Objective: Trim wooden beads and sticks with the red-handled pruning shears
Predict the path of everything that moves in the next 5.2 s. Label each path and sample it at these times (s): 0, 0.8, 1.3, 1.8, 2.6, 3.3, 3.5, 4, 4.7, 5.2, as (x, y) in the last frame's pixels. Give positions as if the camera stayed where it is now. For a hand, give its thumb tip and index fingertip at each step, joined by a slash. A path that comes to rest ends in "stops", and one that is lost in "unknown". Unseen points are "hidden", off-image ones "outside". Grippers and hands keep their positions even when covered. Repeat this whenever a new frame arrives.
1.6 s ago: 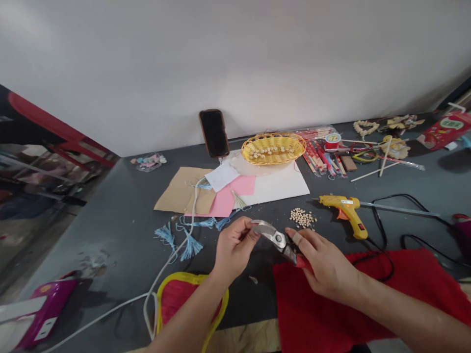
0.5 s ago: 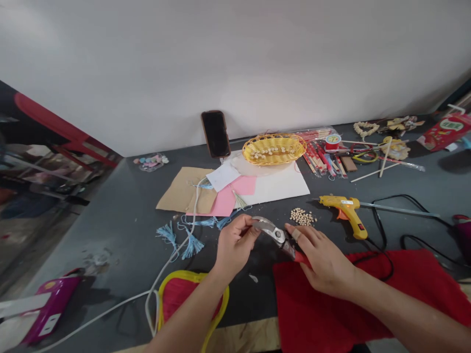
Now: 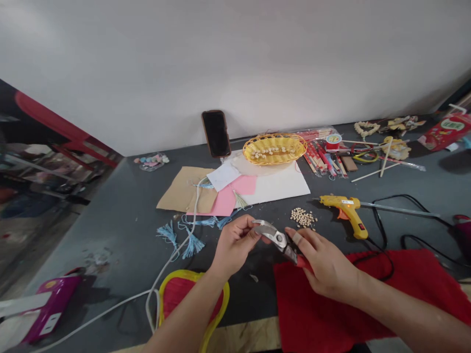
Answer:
red-handled pruning shears: (284, 243) (283, 243) (283, 244) (283, 243) (283, 244) (295, 229) (297, 225) (312, 208) (315, 208) (320, 205)
thin wooden stick: (251, 228) (249, 229) (250, 229) (251, 228) (251, 229) (255, 225) (256, 223) (254, 215) (243, 228) (206, 213)
left hand: (266, 227)/(262, 237) (264, 226)/(261, 234) (263, 225)/(265, 235) (262, 225)/(264, 235) (266, 229)/(263, 239) (260, 224)/(262, 228) (258, 223)/(261, 224) (259, 217)/(260, 216) (264, 218)/(265, 221) (219, 204)/(220, 196)
right hand: (307, 263)/(285, 231) (305, 263)/(284, 231) (305, 268)/(284, 233) (305, 270)/(284, 234) (304, 268)/(283, 233) (304, 249)/(291, 222) (307, 246)/(298, 228) (309, 230)/(310, 223) (310, 230)/(312, 220) (313, 232)/(313, 215)

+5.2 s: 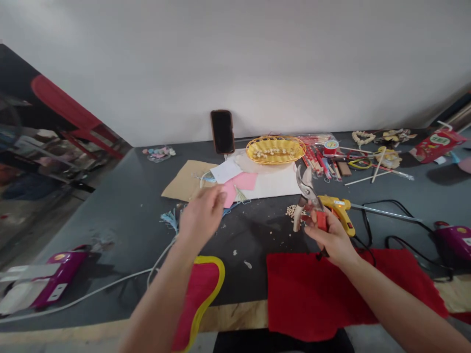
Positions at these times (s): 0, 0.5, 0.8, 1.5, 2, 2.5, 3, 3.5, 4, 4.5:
red-handled pruning shears: (312, 201) (297, 214) (286, 221) (283, 224) (283, 226) (284, 231) stops
thin wooden stick: (209, 201) (255, 203) (257, 206) (259, 207) (258, 208) (258, 213) stops
left hand: (221, 194)/(222, 188) (258, 203)/(258, 203) (260, 206)/(262, 207) (263, 210)/(265, 212) (263, 210)/(266, 213) (264, 214)/(268, 217) (264, 212)/(269, 220) (266, 215)/(266, 224) (263, 214)/(262, 217) (266, 216)/(260, 221)
right hand: (304, 225)/(305, 210) (309, 230)/(298, 227) (302, 236)/(290, 231) (301, 239)/(287, 236) (301, 240)/(286, 231) (300, 247)/(284, 219) (298, 245)/(283, 219) (298, 248)/(281, 222) (299, 244)/(284, 216) (298, 246)/(281, 220)

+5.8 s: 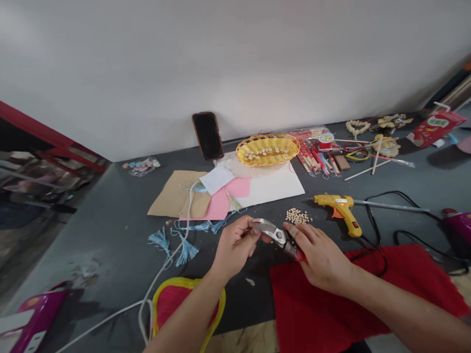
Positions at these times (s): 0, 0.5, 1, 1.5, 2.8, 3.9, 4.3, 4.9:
red-handled pruning shears: (284, 240) (284, 242) (286, 237) (286, 241) (284, 241) (322, 198) (297, 223) (293, 230)
left hand: (264, 226)/(263, 234) (265, 233)/(256, 240) (265, 226)/(262, 229) (264, 229)/(255, 236) (264, 226)/(261, 237) (265, 221)/(266, 226) (258, 219)/(258, 221) (253, 218)/(255, 219)
right hand: (303, 253)/(283, 226) (304, 254)/(281, 229) (304, 253)/(284, 226) (304, 254)/(282, 226) (300, 254)/(281, 232) (314, 217)/(314, 205) (305, 234)/(306, 237) (305, 243)/(297, 243)

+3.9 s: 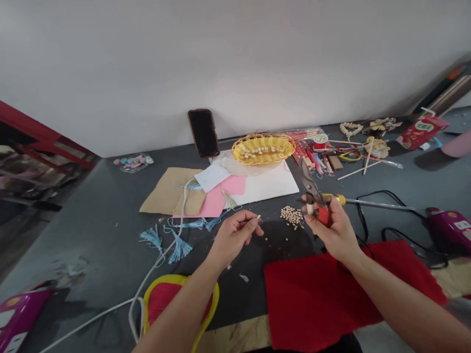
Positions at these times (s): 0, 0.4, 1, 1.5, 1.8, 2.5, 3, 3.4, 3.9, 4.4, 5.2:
red-handled pruning shears: (315, 196) (291, 221) (287, 227) (280, 232) (279, 233) (278, 232) (281, 237) (282, 236) (283, 239) (283, 232) (284, 233)
thin wooden stick: (256, 220) (249, 216) (245, 216) (249, 217) (249, 216) (250, 216) (252, 220) (252, 219) (253, 223) (253, 220) (256, 225)
left hand: (259, 219)/(260, 223) (252, 216)/(253, 218) (248, 215)/(250, 216) (253, 217)/(252, 222) (252, 217)/(252, 225) (252, 217)/(253, 225) (254, 221)/(257, 232) (253, 220)/(255, 233) (257, 222)/(251, 235) (258, 220)/(252, 228) (260, 224)/(255, 231)
right hand: (307, 214)/(307, 203) (299, 231)/(299, 234) (298, 240)/(290, 240) (297, 243)/(288, 241) (296, 244)/(287, 241) (297, 243)/(285, 239) (296, 249)/(280, 228) (298, 247)/(281, 226) (300, 251)/(281, 230) (300, 244)/(283, 223) (302, 245)/(286, 229)

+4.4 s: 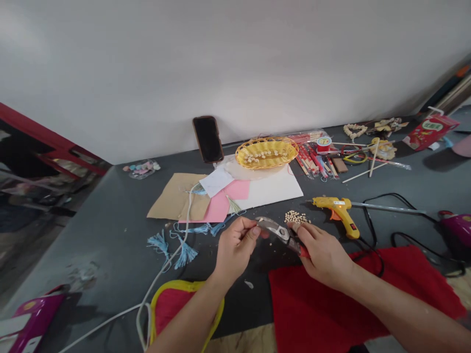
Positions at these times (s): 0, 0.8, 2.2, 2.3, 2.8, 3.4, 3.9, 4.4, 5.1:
left hand: (262, 226)/(256, 233) (264, 229)/(259, 236) (215, 183)/(220, 180) (213, 178)/(216, 176) (209, 177)/(212, 177) (212, 176)/(215, 176) (214, 175)/(217, 176) (215, 176)/(218, 176) (218, 171)/(222, 170)

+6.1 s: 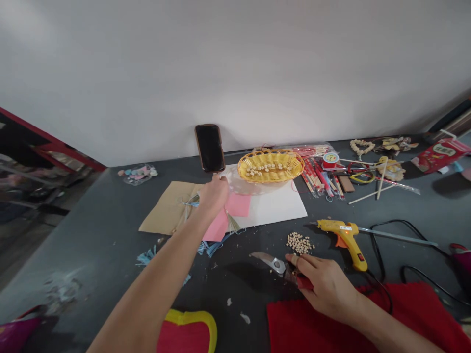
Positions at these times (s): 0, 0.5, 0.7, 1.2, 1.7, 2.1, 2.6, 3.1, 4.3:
red-handled pruning shears: (284, 269) (284, 268) (285, 268) (286, 269) (285, 270) (284, 270) (326, 230) (319, 234) (329, 239)
thin wooden stick: (193, 204) (192, 203) (192, 204) (226, 173) (236, 167) (236, 164) (273, 229) (277, 234) (249, 245)
left hand: (220, 187)/(223, 183) (222, 184)/(227, 179) (223, 186)/(228, 179) (230, 179)/(229, 176) (238, 174)/(240, 170) (238, 170)/(238, 172) (274, 234)/(274, 239) (278, 248)/(280, 247) (250, 248)/(259, 238)
right hand: (303, 280)/(284, 259) (303, 280)/(284, 259) (303, 280)/(284, 259) (305, 280)/(285, 259) (306, 281)/(285, 260) (304, 282)/(284, 259) (318, 245)/(309, 231) (314, 251)/(306, 246) (320, 285)/(319, 265)

